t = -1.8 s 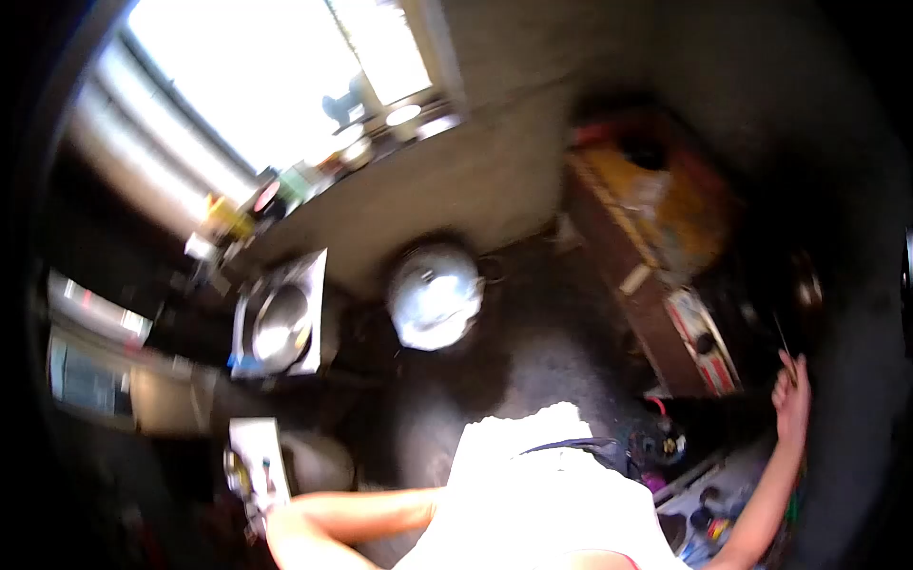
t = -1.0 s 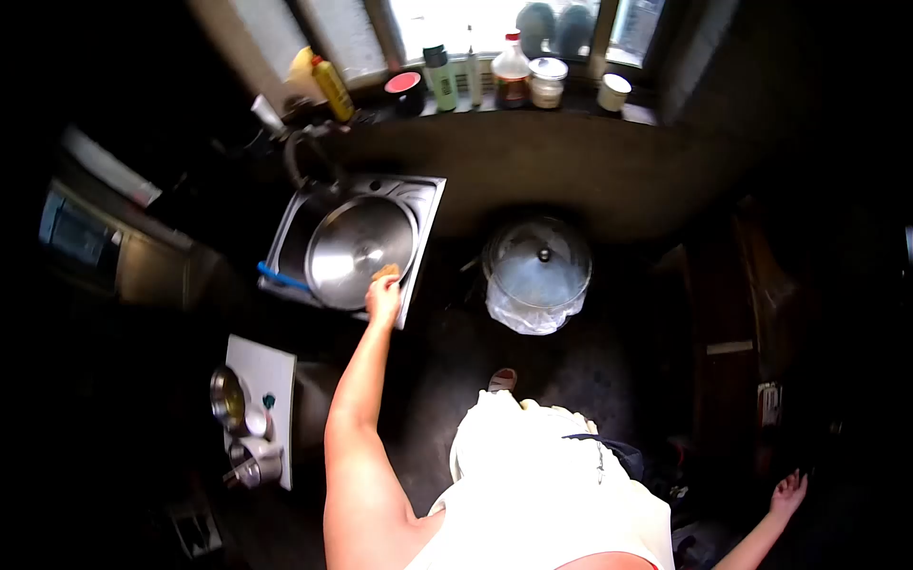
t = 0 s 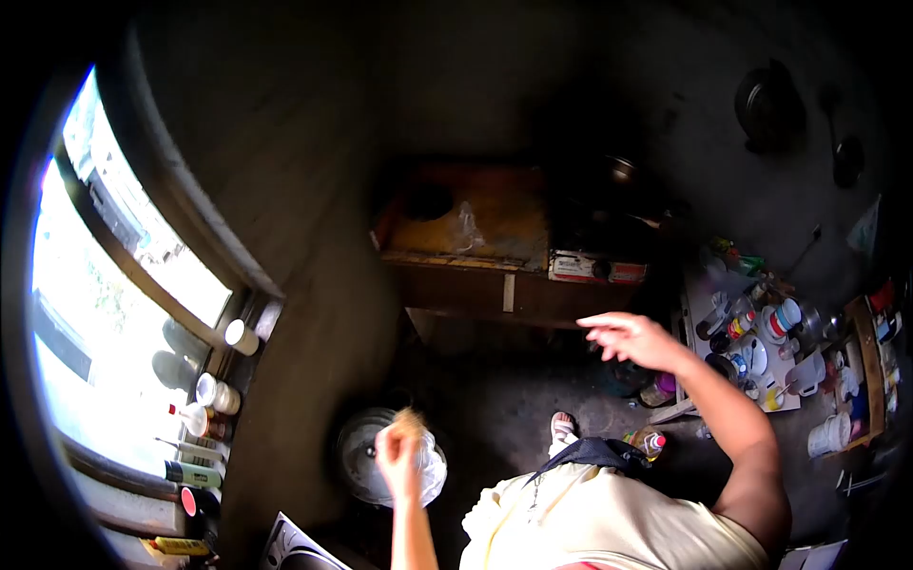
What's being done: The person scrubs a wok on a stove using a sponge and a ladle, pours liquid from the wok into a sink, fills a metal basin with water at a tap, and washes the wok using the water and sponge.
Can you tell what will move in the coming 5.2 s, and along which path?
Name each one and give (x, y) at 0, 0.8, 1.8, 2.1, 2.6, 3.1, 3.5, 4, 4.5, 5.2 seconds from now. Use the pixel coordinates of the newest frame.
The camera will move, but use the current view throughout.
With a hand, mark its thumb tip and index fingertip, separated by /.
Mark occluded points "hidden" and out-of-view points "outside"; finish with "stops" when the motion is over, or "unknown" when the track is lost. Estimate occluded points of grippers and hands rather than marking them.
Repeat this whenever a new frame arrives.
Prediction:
tan loofah sponge: (408, 423) (685, 197) (574, 187) (607, 192) (596, 167) (575, 187) (540, 159) (586, 189) stops
long-handled metal ladle: hidden (617, 197) (551, 139) (541, 134) (546, 140) (546, 134) (532, 134) (522, 143) (528, 141) (548, 152)
left hand: (411, 435)/(404, 429) (629, 216)/(642, 216) (524, 171)/(524, 174) (516, 166)/(516, 172) (518, 165)/(517, 172) (520, 162)/(520, 173) (509, 164)/(511, 173) (498, 173)/(499, 181) (504, 170)/(503, 179) (516, 182)/(515, 189)
right hand: (600, 339)/(586, 323) (692, 204)/(695, 203) (576, 205)/(573, 196) (607, 197)/(608, 201) (602, 174)/(596, 170) (577, 199)/(575, 194) (542, 167)/(540, 164) (590, 191)/(588, 190) (631, 213)/(631, 210) (599, 200)/(595, 192)

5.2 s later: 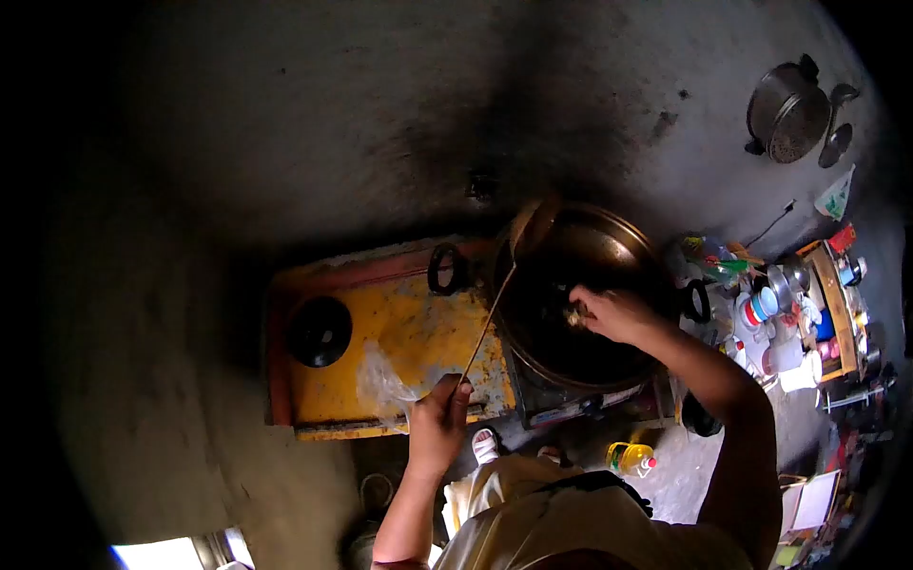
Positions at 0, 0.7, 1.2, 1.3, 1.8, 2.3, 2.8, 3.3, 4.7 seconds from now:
tan loofah sponge: (576, 313) (625, 285) (579, 296) (574, 318) (546, 322) (583, 270) (589, 295) (590, 283) (604, 271)
long-handled metal ladle: (504, 288) (595, 354) (546, 385) (533, 390) (545, 365) (548, 369) (527, 368) (527, 374) (512, 408)
left hand: (464, 388)/(464, 394) (577, 460)/(576, 456) (538, 476)/(552, 479) (528, 476)/(544, 480) (532, 459)/(543, 458) (520, 462)/(519, 458) (500, 456)/(495, 452) (496, 457)/(492, 452) (506, 491)/(508, 495)
right hand: (590, 329)/(580, 310) (627, 288)/(628, 273) (580, 298)/(579, 285) (576, 319)/(573, 306) (556, 326)/(556, 312) (582, 279)/(592, 266) (592, 300)/(590, 289) (595, 284)/(588, 271) (612, 286)/(601, 274)

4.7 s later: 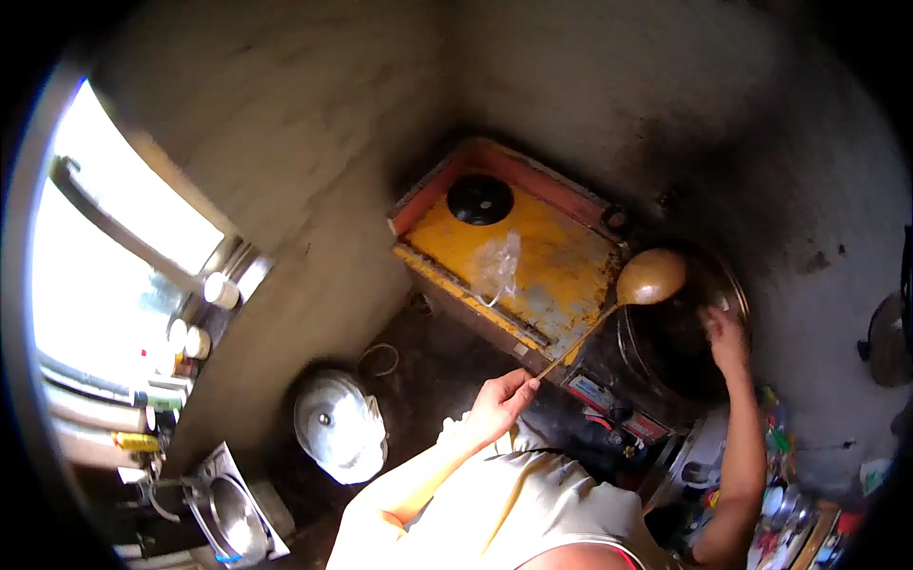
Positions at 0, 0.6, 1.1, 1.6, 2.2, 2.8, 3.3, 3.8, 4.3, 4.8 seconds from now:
tan loofah sponge: (712, 313) (606, 427) (447, 529) outside outside outside outside outside outside outside
long-handled metal ladle: (599, 322) (504, 462) (368, 537) outside outside outside outside outside outside outside
round shallow steel basin: (237, 519) (237, 519) (237, 519) (237, 519) (237, 519) (239, 520) (241, 538) outside outside outside
left hand: (537, 381)/(530, 391) (490, 520)/(499, 535) (415, 566)/(432, 568) outside outside outside outside outside outside outside
right hand: (709, 328)/(708, 316) (717, 304)/(719, 297) (465, 528)/(450, 516) outside (266, 528)/(276, 524) (267, 522)/(269, 523) (262, 528)/(264, 527) outside outside outside

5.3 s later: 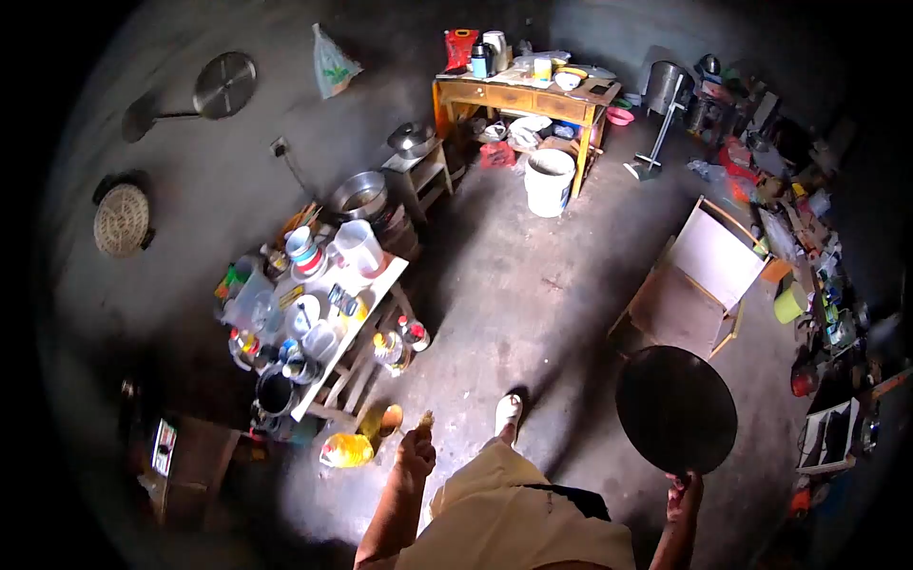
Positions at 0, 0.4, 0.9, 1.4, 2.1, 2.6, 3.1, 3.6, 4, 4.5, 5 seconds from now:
tan loofah sponge: (425, 423) (453, 292) (517, 189) (509, 171) (523, 131) (549, 134) (569, 143) (579, 170) (602, 234) (652, 283) (609, 335)
long-handled metal ladle: (397, 429) (431, 287) (503, 194) (501, 178) (520, 132) (550, 136) (573, 146) (586, 177) (614, 250) (675, 313) (640, 367)
round shallow steel basin: (676, 410) (662, 265) (666, 156) (634, 94) (601, 67) (595, 70) (595, 64) (601, 60) hidden hidden hidden
left hand: (419, 427)/(418, 431) (450, 296)/(450, 297) (514, 191)/(512, 193) (506, 173)/(509, 174) (524, 132)/(524, 132) (552, 136)/(553, 135) (573, 144)/(573, 144) (583, 173)/(583, 172) (605, 237)/(607, 234) (655, 281)/(654, 283) (609, 327)/(613, 334)
right hand: (690, 468)/(684, 468) (688, 325)/(684, 326) (692, 199)/(690, 203) (662, 123)/(657, 125) (619, 84)/(617, 86) (613, 93)/(611, 90) (607, 87)/(605, 92) (608, 87)/(604, 85) (585, 96)/(576, 91) (505, 138)/(497, 143) (404, 196)/(398, 202)

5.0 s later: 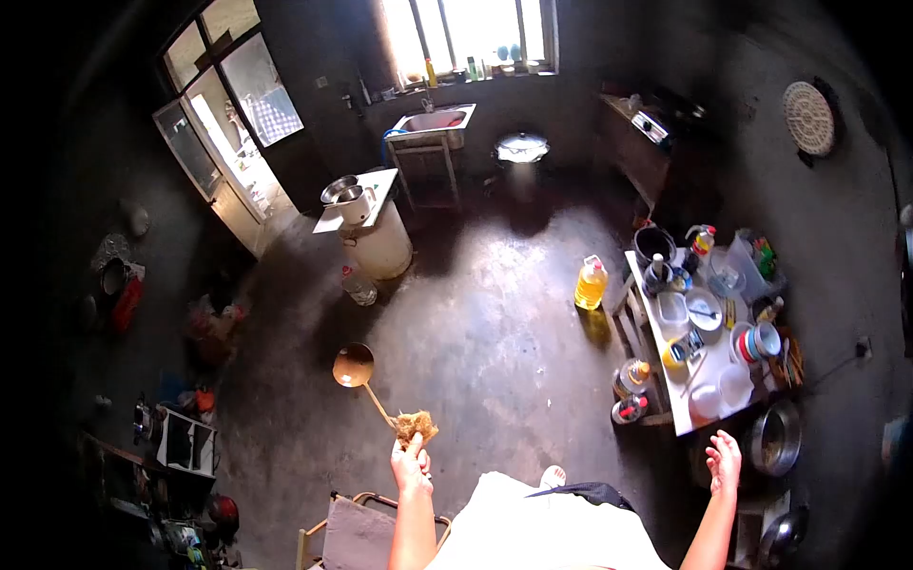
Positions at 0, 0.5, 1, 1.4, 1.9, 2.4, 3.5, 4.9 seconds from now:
tan loofah sponge: (415, 427) (398, 334) (429, 183) (436, 155) (471, 104) (567, 77) (663, 89) (443, 96)
long-handled metal ladle: (374, 398) (363, 325) (407, 167) (413, 143) (467, 89) (568, 61) (660, 79) (428, 87)
large two-handled wok: (679, 108) (679, 108) (679, 108) (679, 108) (679, 108) (679, 108) (679, 112) (496, 88)
left hand: (418, 435)/(413, 431) (396, 338)/(394, 342) (430, 185)/(429, 186) (438, 156)/(436, 158) (468, 103)/(469, 105) (565, 75)/(567, 77) (660, 87)/(667, 90) (442, 96)/(440, 97)
right hand: (720, 436)/(720, 430) (619, 278)/(618, 280) (600, 200)/(600, 206) (567, 135)/(568, 140) (589, 133)/(592, 137) (657, 136)/(659, 141) (708, 133)/(711, 136) (548, 85)/(546, 83)

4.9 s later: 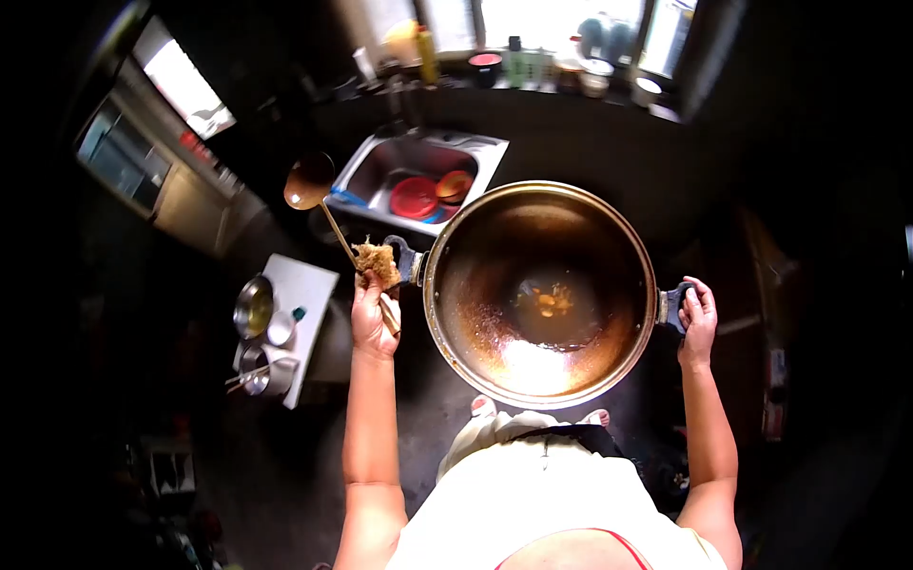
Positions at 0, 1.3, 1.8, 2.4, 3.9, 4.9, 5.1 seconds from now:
tan loofah sponge: (377, 262) (237, 258) (233, 234) (240, 228) (286, 85) (488, 121) (662, 187)
long-handled metal ladle: (334, 227) (211, 258) (211, 232) (221, 222) (275, 61) (494, 61) (681, 129)
large two-handled wok: (539, 294) (306, 197) (291, 190) (307, 211) (356, 149) (566, 254) (691, 333)
left hand: (369, 272)/(370, 256) (236, 264)/(237, 256) (232, 240)/(235, 234) (240, 232)/(240, 230) (279, 83)/(285, 78) (480, 116)/(491, 111) (659, 181)/(662, 177)
right hand: (691, 290)/(688, 279) (391, 117)/(392, 110) (362, 121)/(367, 114) (395, 158)/(396, 159) (441, 195)/(437, 195) (668, 372)/(664, 367) (732, 449)/(732, 444)

